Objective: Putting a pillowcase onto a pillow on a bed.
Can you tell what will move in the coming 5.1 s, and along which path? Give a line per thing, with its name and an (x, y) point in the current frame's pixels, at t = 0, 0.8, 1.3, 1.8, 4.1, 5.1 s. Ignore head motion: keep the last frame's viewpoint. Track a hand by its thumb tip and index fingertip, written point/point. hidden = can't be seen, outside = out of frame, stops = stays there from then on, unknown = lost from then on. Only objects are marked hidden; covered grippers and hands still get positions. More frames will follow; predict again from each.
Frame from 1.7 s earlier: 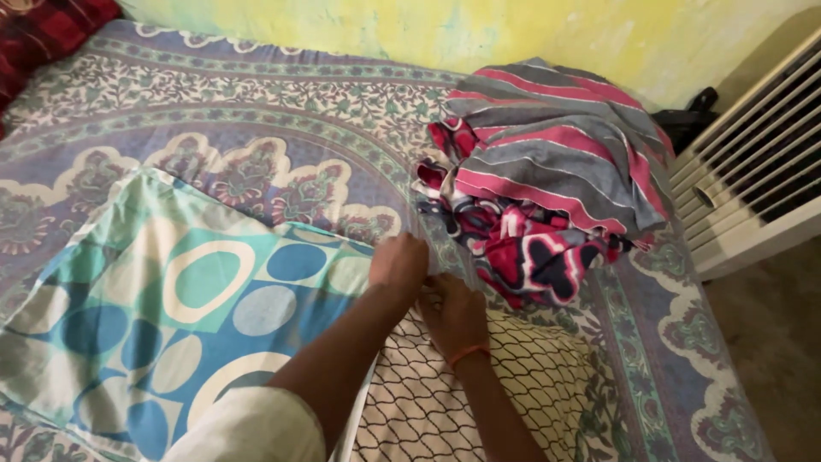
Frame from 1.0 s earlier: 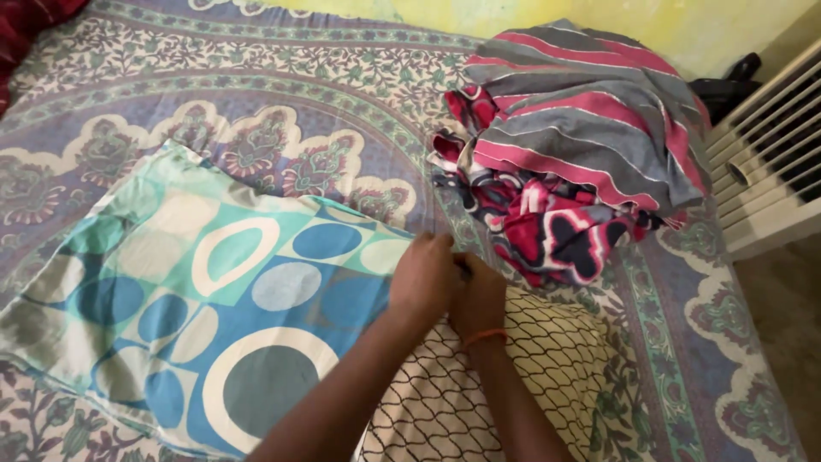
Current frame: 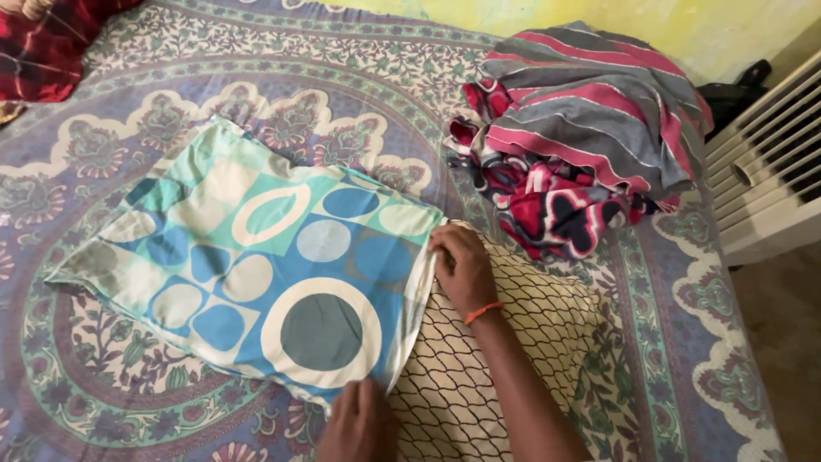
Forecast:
blue and teal circle-patterned pillowcase: (269, 269) (253, 276) (262, 269) (273, 271) (253, 250) (263, 258)
left hand: (388, 410)/(378, 390) (370, 431)/(370, 421) (373, 438)/(348, 418) (358, 426)/(347, 419) (423, 325)/(414, 296) (461, 207)/(457, 208)
right hand: (439, 253)/(434, 247) (434, 256)/(430, 247) (475, 394)/(465, 400) outside/(434, 445) unknown

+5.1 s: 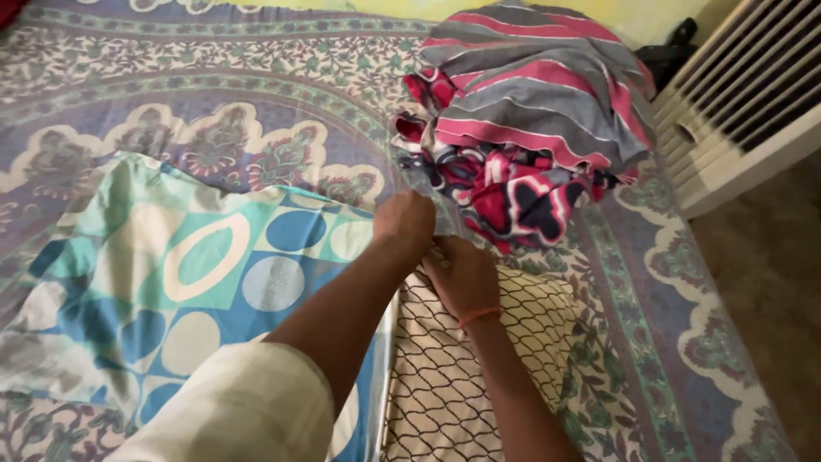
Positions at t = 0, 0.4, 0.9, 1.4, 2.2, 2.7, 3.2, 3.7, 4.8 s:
blue and teal circle-patterned pillowcase: (205, 302) (220, 299) (226, 328) (264, 319) (215, 60) (215, 182) (183, 127) (207, 84) (233, 93)
beige pillow with black net pattern: (468, 359) (461, 360) (469, 367) (517, 347) (547, 173) (359, 242) (342, 220) (350, 183) (363, 136)
left hand: (418, 216)/(414, 216) (441, 238)/(437, 226) (340, 296)/(328, 266) (239, 275)/(289, 173) (88, 165)/(102, 115) (223, 372)/(202, 345) (256, 270)/(233, 254) (258, 138)/(237, 116) (268, 147)/(250, 124)
right hand: (421, 252)/(429, 244) (421, 259)/(434, 247) (386, 260)/(413, 244) (395, 307)/(417, 248) (315, 132)/(341, 103) (285, 346)/(286, 313) (308, 166)/(334, 153) (320, 173)/(342, 155) (340, 182)/(357, 187)

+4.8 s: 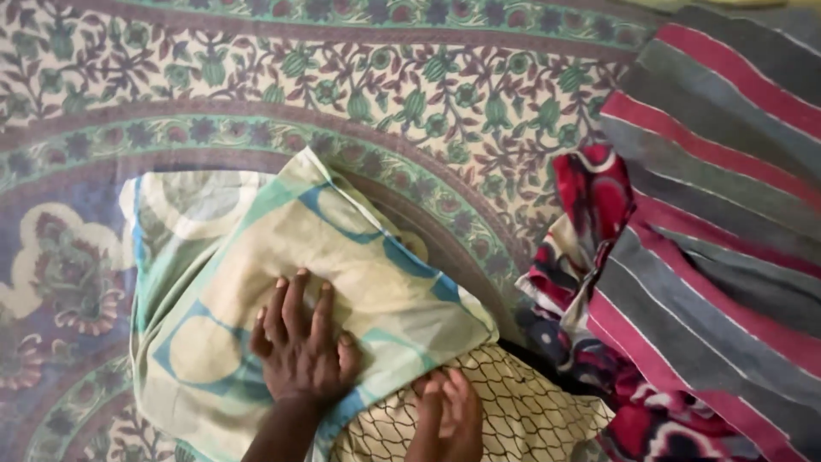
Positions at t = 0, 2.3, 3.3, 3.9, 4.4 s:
beige pillow with black net pattern: (481, 417) (518, 410) (503, 432) (511, 422) (508, 424)
left hand: (345, 339)/(326, 285) (350, 330)/(331, 279) (351, 324)/(334, 278) (351, 318)/(334, 272) (353, 316)/(335, 267)
right hand: (429, 389)/(450, 374) outside/(486, 448) (565, 357)/(576, 350) unknown

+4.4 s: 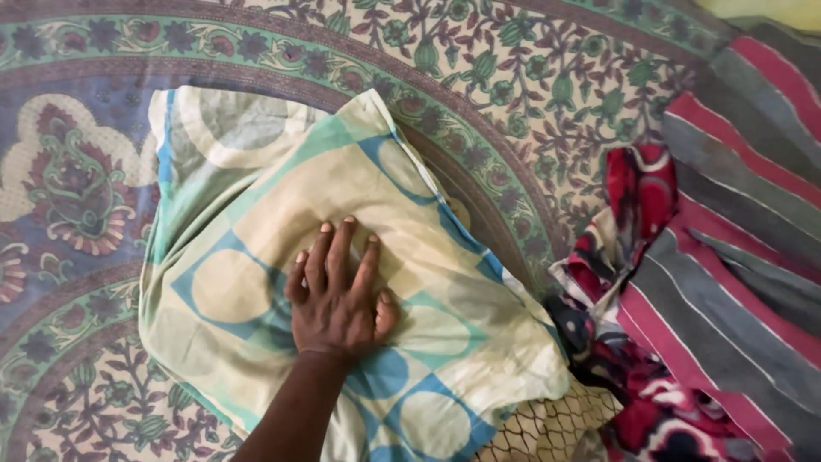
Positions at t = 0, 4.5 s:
blue and teal circle-patterned pillowcase: (340, 276) (304, 185)
beige pillow with black net pattern: (545, 426) (625, 412)
left hand: (386, 293)/(375, 238) outside

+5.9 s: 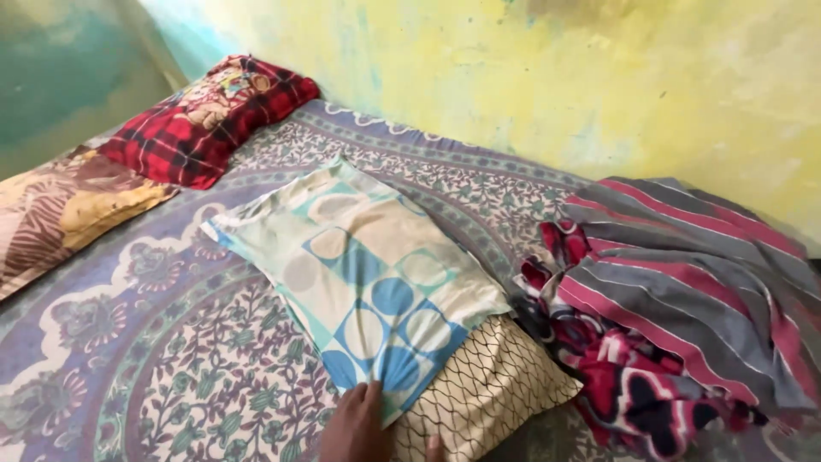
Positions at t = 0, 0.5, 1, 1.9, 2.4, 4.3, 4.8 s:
blue and teal circle-patterned pillowcase: (366, 276) (358, 289) (359, 286) (360, 292) (365, 284) hidden hidden
beige pillow with black net pattern: hidden (457, 404) (466, 421) (453, 433) (444, 425) hidden hidden
left hand: (387, 423)/(377, 382) (338, 443)/(342, 437) outside/(342, 432) (351, 438)/(315, 400) (345, 425)/(328, 402) unknown

